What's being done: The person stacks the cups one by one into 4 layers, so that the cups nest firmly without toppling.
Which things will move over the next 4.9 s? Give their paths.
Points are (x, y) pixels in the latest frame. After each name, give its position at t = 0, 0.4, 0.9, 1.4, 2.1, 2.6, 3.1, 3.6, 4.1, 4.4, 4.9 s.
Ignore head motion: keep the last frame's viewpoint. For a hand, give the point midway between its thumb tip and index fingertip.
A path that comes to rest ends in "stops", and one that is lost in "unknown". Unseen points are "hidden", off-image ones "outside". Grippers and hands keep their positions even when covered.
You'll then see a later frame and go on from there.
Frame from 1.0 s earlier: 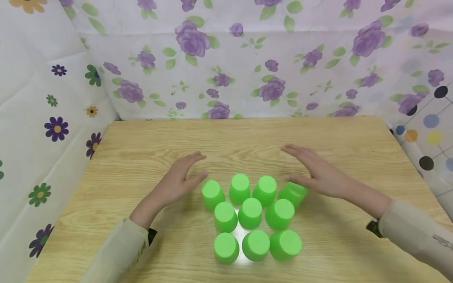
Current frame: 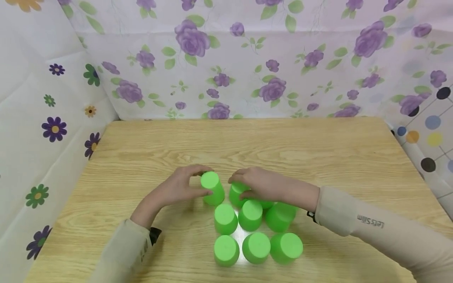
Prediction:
green plastic cup: (212, 189) (216, 160) (218, 158) (218, 156) stops
green plastic cup: (238, 193) (240, 193) (240, 193) (240, 193) (236, 178) (249, 155) (239, 155) (236, 155) (232, 156) (231, 156) (242, 159)
left hand: (211, 181) (215, 153) (218, 152) (218, 149) (207, 164) (227, 213) stops
right hand: (231, 189) (233, 190) (233, 190) (233, 189) (231, 175) (244, 151) (235, 149) (231, 151) (229, 151) (228, 150) (246, 150)

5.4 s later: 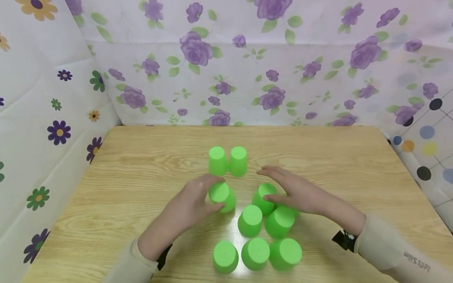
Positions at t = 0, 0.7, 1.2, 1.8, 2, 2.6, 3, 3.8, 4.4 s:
green plastic cup: (222, 197) (259, 140) (264, 152) (259, 160) stops
green plastic cup: (265, 198) (264, 199) (263, 198) (263, 198) (263, 199) (264, 199) (265, 198) (284, 155) (287, 151)
left hand: (222, 193) (257, 136) (265, 148) (260, 156) (261, 157) (263, 154) (265, 164) (261, 213) (256, 215)
right hand: (257, 184) (257, 192) (260, 193) (260, 194) (259, 194) (259, 194) (259, 192) (280, 151) (283, 147)

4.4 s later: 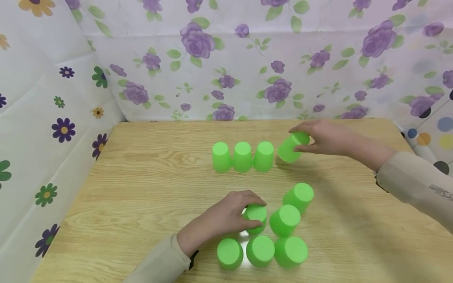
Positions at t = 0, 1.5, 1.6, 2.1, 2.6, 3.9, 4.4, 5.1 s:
green plastic cup: (292, 147) (285, 158) stops
green plastic cup: (255, 219) (255, 219) (255, 219) (254, 221) (249, 214) (231, 139) stops
left hand: (260, 213) (259, 214) (259, 214) (258, 216) (250, 210) (234, 131) (234, 130) (227, 126)
right hand: (288, 143) (277, 153) (277, 153) (287, 167) (296, 187) (295, 201) stops

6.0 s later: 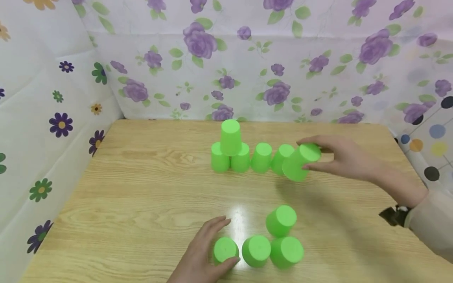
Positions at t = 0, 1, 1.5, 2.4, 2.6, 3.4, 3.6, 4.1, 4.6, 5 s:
green plastic cup: (301, 162) (251, 132) (253, 134) (264, 135) stops
green plastic cup: (226, 252) (224, 253) (226, 253) (227, 253) (227, 253) (221, 233) (220, 212) (251, 165) (285, 133) (289, 125)
left hand: (233, 234) (230, 245) (233, 246) (233, 248) (232, 248) (223, 230) (219, 208) (246, 162) (284, 128) (292, 120)
right hand: (296, 156) (247, 127) (246, 130) (259, 129) (264, 136) (273, 207) (274, 213) (276, 216) (277, 220) (278, 221)

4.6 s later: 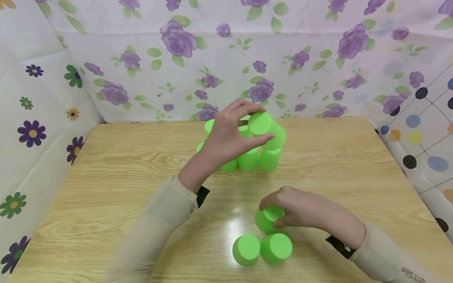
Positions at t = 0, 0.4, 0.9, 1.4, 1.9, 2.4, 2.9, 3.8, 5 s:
green plastic cup: (267, 131) (271, 123) (264, 129) (263, 134) stops
green plastic cup: (269, 219) (270, 218) (269, 218) (270, 218) (270, 218) (270, 219) (281, 204) (259, 98) (252, 107)
left hand: (265, 126) (274, 118) (269, 123) (268, 128) (269, 128) (263, 180) (238, 245) (247, 245) (247, 247)
right hand: (264, 218) (265, 219) (264, 219) (264, 219) (264, 219) (262, 218) (274, 203) (254, 93) (240, 96)

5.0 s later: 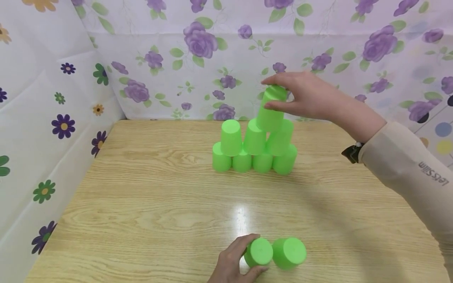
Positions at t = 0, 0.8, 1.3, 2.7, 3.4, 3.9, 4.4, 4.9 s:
green plastic cup: (259, 252) (258, 246) (228, 202) (243, 107) (245, 109) (244, 109) stops
green plastic cup: (290, 252) (290, 252) (290, 252) (292, 256) (292, 255) (291, 252) (292, 191) (273, 86)
left hand: (261, 248) (260, 242) (226, 200) (244, 96) (245, 96) (244, 97) (243, 99) (242, 99)
right hand: (260, 97) (283, 177) (286, 238) (286, 254) (286, 254) (287, 249) (292, 188) (270, 82)

